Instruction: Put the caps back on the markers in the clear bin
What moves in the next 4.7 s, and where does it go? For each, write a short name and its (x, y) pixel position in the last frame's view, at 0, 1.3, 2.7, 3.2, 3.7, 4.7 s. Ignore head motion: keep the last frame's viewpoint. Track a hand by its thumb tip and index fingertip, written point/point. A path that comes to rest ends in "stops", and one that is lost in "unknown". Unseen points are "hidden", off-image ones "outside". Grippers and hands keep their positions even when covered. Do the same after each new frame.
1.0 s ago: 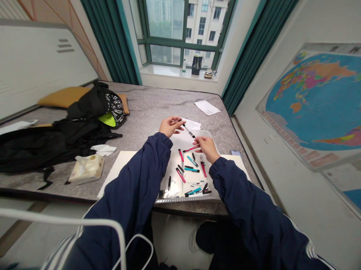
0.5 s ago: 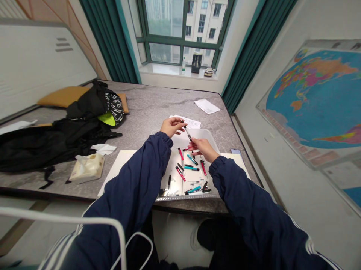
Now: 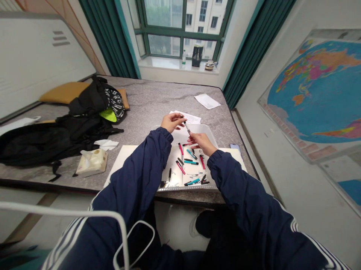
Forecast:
white marker with black ends: (188, 130) (193, 185) stops
white marker with black grip: hidden (178, 133) (180, 135) (175, 127) (175, 126) (171, 127)
left hand: (187, 119)/(183, 117) (183, 133)/(183, 131) (184, 136)/(185, 134) (179, 129)/(177, 127) (175, 125)/(177, 130) (172, 120)/(174, 127)
right hand: (190, 133)/(189, 138) (184, 151)/(188, 155) (186, 165)/(185, 166) (183, 159)/(183, 160) (185, 159)/(185, 158) (198, 134)/(194, 142)

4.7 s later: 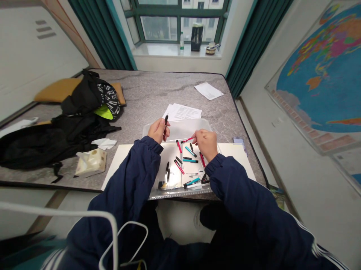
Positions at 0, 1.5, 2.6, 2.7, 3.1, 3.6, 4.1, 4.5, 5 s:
white marker with black grip: (165, 126) (175, 133) (175, 129) (176, 129) (176, 129) (175, 129) (176, 131) (179, 134) (181, 136)
left hand: (165, 118)/(169, 126) (178, 134)/(175, 133) (174, 128)/(177, 133) (175, 129)/(178, 133) (175, 128)/(177, 133) (175, 129)/(177, 133) (178, 132)/(178, 134) (180, 137)/(180, 136) (181, 139)/(180, 136)
right hand: (196, 132)/(192, 141) (194, 148)/(194, 147) (198, 143)/(198, 141) (200, 148)/(199, 148) (199, 150)/(197, 150) (197, 153)/(196, 152) (192, 131)/(191, 130) (187, 132)/(188, 131) (184, 137)/(186, 134)

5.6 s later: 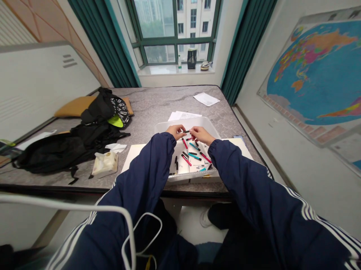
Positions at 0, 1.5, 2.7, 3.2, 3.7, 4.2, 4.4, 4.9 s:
white marker with black grip: (186, 131) (188, 133) (190, 130) (189, 131) (192, 131) (194, 128) (196, 136) (189, 158)
left hand: (186, 135)/(185, 133) (189, 139)/(187, 137) (183, 140)/(183, 136) (184, 140)/(185, 132) (188, 140)/(187, 134) (190, 132)/(187, 130) (173, 113)/(181, 124) (177, 117)/(179, 130)
right hand: (188, 131)/(191, 135) (190, 125)/(194, 132) (196, 120)/(197, 123) (196, 120)/(197, 126) (198, 118)/(198, 125) (198, 118)/(199, 125) (192, 125)/(195, 131) (181, 150)/(190, 153)

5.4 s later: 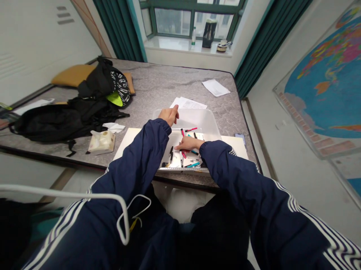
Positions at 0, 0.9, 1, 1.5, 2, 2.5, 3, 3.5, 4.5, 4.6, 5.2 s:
teal marker: (195, 152) (195, 152) (195, 152) (195, 152) (192, 150) (190, 147) (188, 144) (184, 138) (180, 124) stops
left hand: (177, 105)/(179, 120) (180, 106)/(181, 120) (180, 106)/(181, 120) (181, 108)/(182, 122) (181, 109)/(181, 122) (182, 111)/(181, 124) (186, 115)/(184, 124) (185, 134)/(184, 132) (182, 126)/(181, 128) stops
right hand: (174, 150)/(183, 152) (191, 144)/(192, 141) (192, 143)/(193, 140) (192, 151)/(192, 145) unknown

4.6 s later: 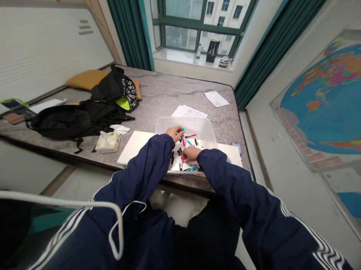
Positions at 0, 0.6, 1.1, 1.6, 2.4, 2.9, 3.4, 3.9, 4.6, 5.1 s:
right hand: (188, 162)/(185, 160) (188, 140)/(186, 138) (191, 130)/(192, 129) (187, 132)/(189, 134) (193, 152)/(194, 147) (188, 152)/(190, 151) (179, 157)/(176, 157) (183, 162)/(181, 162) (171, 170)/(170, 170) (168, 168)/(169, 169)

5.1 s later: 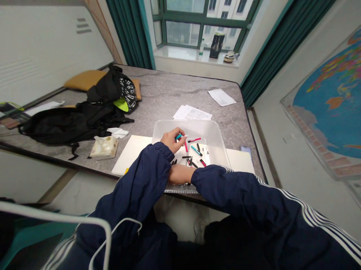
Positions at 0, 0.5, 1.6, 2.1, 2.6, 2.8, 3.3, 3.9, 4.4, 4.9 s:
teal marker: (179, 137) (179, 135) (181, 137) (183, 137) (184, 139) (184, 139) (185, 135) (189, 138) (188, 139) (184, 132)
left hand: (187, 137)/(184, 137) (186, 137)/(184, 137) (187, 141)/(186, 139) (187, 141)/(186, 139) (187, 143)/(187, 141) (188, 143)/(187, 140) (185, 138)/(189, 133) (193, 142)/(193, 142) (192, 142)/(191, 144) (189, 135)/(189, 136)
right hand: (168, 179)/(169, 180) (171, 176)/(171, 178) (192, 141)/(191, 140) (190, 142)/(190, 141) (189, 144)/(190, 142) (188, 146)/(189, 141) (194, 135)/(196, 132) (191, 141)/(190, 137) (190, 143)/(187, 139) (189, 154)/(192, 155)

